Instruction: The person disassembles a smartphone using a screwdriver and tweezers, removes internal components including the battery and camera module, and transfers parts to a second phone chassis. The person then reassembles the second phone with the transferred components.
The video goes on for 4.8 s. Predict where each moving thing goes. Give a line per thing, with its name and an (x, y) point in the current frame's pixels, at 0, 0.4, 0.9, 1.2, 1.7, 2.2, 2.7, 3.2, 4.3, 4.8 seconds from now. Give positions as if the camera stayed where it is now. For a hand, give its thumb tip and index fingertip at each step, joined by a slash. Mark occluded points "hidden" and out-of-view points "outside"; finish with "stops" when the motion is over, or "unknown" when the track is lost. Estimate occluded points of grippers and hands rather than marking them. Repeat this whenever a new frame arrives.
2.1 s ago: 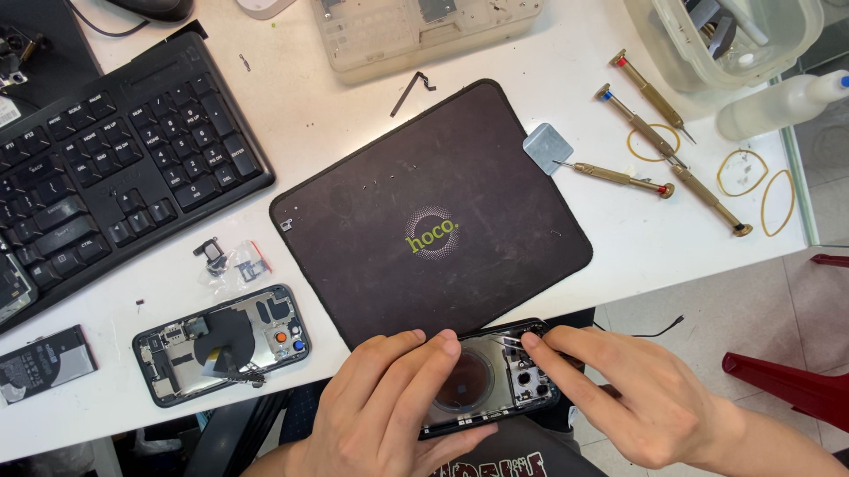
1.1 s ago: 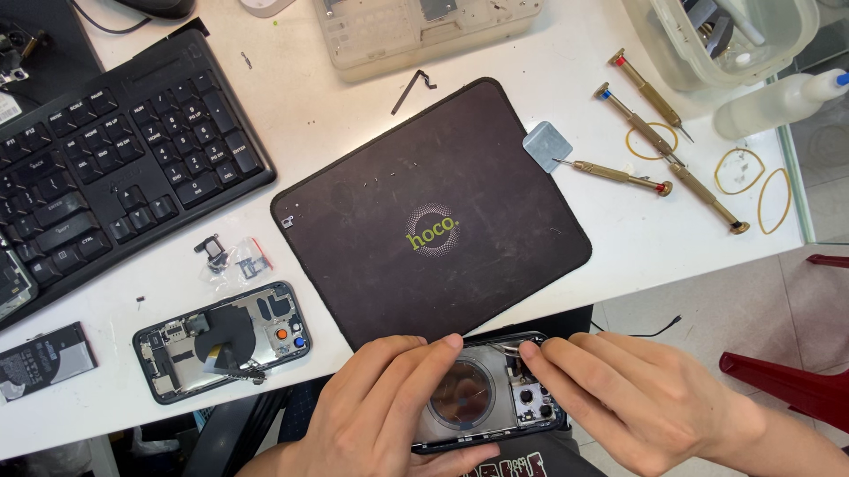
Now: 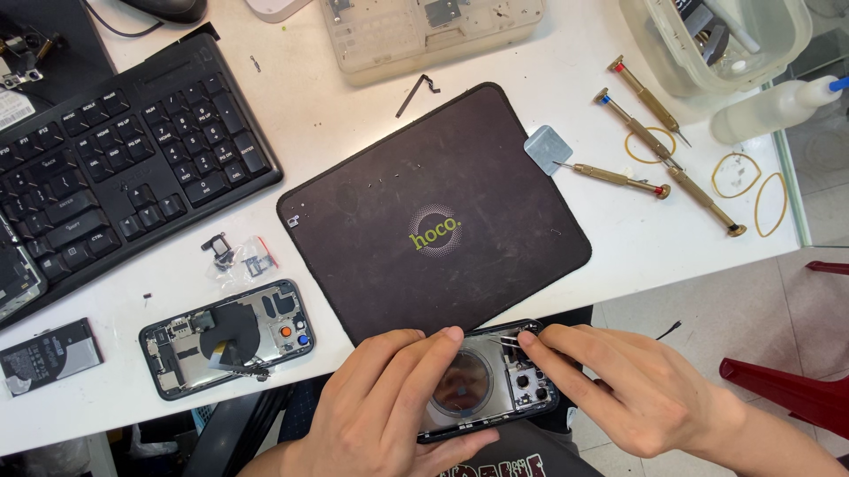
silver phone chassis with round window: (464, 383) (466, 383) (458, 364) (516, 378) (469, 306) (509, 338) (495, 315) (492, 283) (496, 276) (496, 276)
curved metal tweezers: (533, 348) (527, 344) (584, 320) (651, 267) (604, 322) (539, 285) (500, 264) (530, 242) (258, 314) (247, 325)
left hand: (491, 439)/(446, 333) (494, 439)/(453, 335) (481, 412)/(448, 314) (494, 378)/(575, 431) (509, 328)/(428, 269) (486, 406)/(393, 308) (469, 365)/(437, 268) (454, 364)/(418, 276) (227, 389)/(167, 307) (234, 383)/(153, 310)
right hand: (557, 375)/(535, 333) (552, 375)/(527, 331) (587, 321)/(578, 299) (658, 282)/(651, 252) (571, 315)/(572, 296) (501, 293)/(477, 278) (480, 286)/(462, 262) (514, 251)/(497, 228) (280, 372)/(201, 297) (271, 358)/(193, 301)

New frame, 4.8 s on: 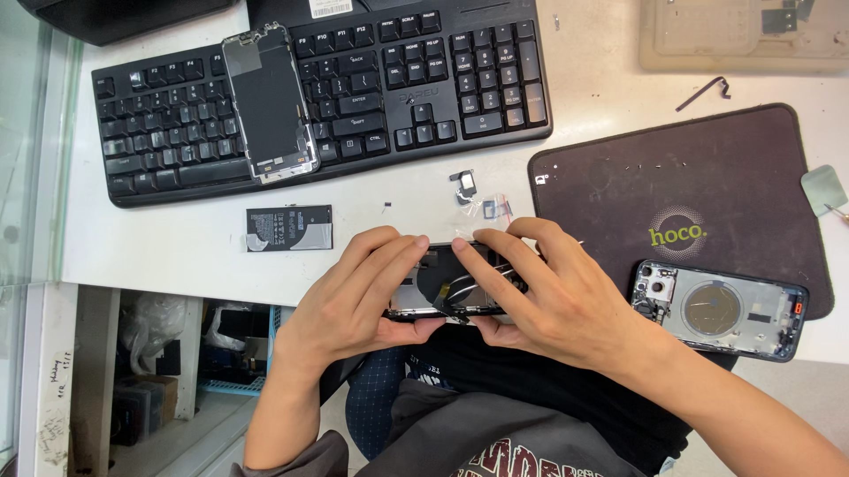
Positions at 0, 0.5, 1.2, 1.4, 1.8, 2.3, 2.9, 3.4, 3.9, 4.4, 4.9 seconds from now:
silver phone chassis with round window: (718, 310) (718, 310) (739, 316) (724, 318) (724, 327) (708, 324) (677, 314) (671, 310) (673, 307) (664, 307) (681, 306)
phone chassis with black coil and flex cables: (448, 280) (448, 276) (403, 322) (399, 326) (419, 283) stops
curved metal tweezers: (486, 278) (484, 274) (777, 309) (768, 308) (770, 328) (738, 356) (833, 371) (749, 305) (734, 290) (734, 293) (745, 297)
left hand: (442, 324)/(419, 237) (444, 319)/(418, 233) (401, 361)/(356, 273) (394, 360)/(356, 277) (399, 319)/(392, 241) (623, 432)/(597, 323) (622, 357)/(689, 266) (670, 359)/(690, 264) (685, 354)/(687, 259) (663, 359)/(681, 254) (705, 363)/(696, 264)
right hand: (484, 314)/(458, 241) (478, 313)/(456, 231) (731, 371)/(757, 278) (719, 369)/(751, 266) (708, 378)/(754, 278) (673, 359)/(807, 314) (813, 382)/(831, 353) (734, 310)/(752, 295) (733, 304)/(740, 289) (733, 309)/(740, 289) (740, 309)/(750, 289)

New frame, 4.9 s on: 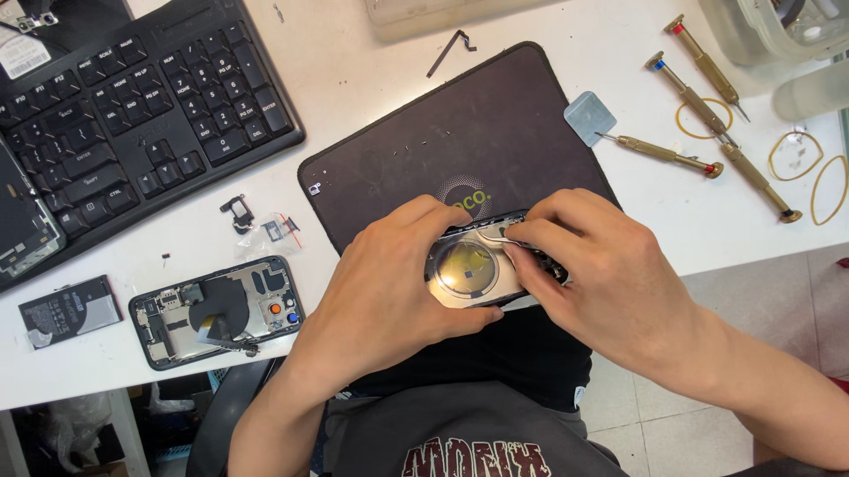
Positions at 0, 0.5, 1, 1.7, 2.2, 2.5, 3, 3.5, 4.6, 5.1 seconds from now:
silver phone chassis with round window: (467, 268) (469, 267) (468, 268) (472, 273) (470, 271) (471, 272) (471, 271) (471, 275) (465, 287) (457, 288)
curved metal tweezers: (515, 244) (516, 242) (513, 238) (525, 241) (520, 243) (517, 243) (505, 242) (523, 248) (459, 250) (461, 248)
left hand: (487, 318)/(466, 225) (488, 319)/(466, 230) (486, 318)/(468, 237) (491, 313)/(469, 236) (485, 315)/(466, 236) (486, 319)/(467, 236) (486, 315)/(471, 238) (487, 324)/(469, 232) (479, 341)/(438, 201) (473, 339)/(438, 201)
right hand: (515, 256)/(514, 235) (511, 248)/(515, 237) (513, 249)/(515, 236) (528, 248)/(528, 232) (517, 251)/(520, 240) (517, 253)/(516, 242) (517, 258)/(514, 241) (520, 257)/(523, 246) (485, 252)/(493, 236) (477, 265)/(482, 233)

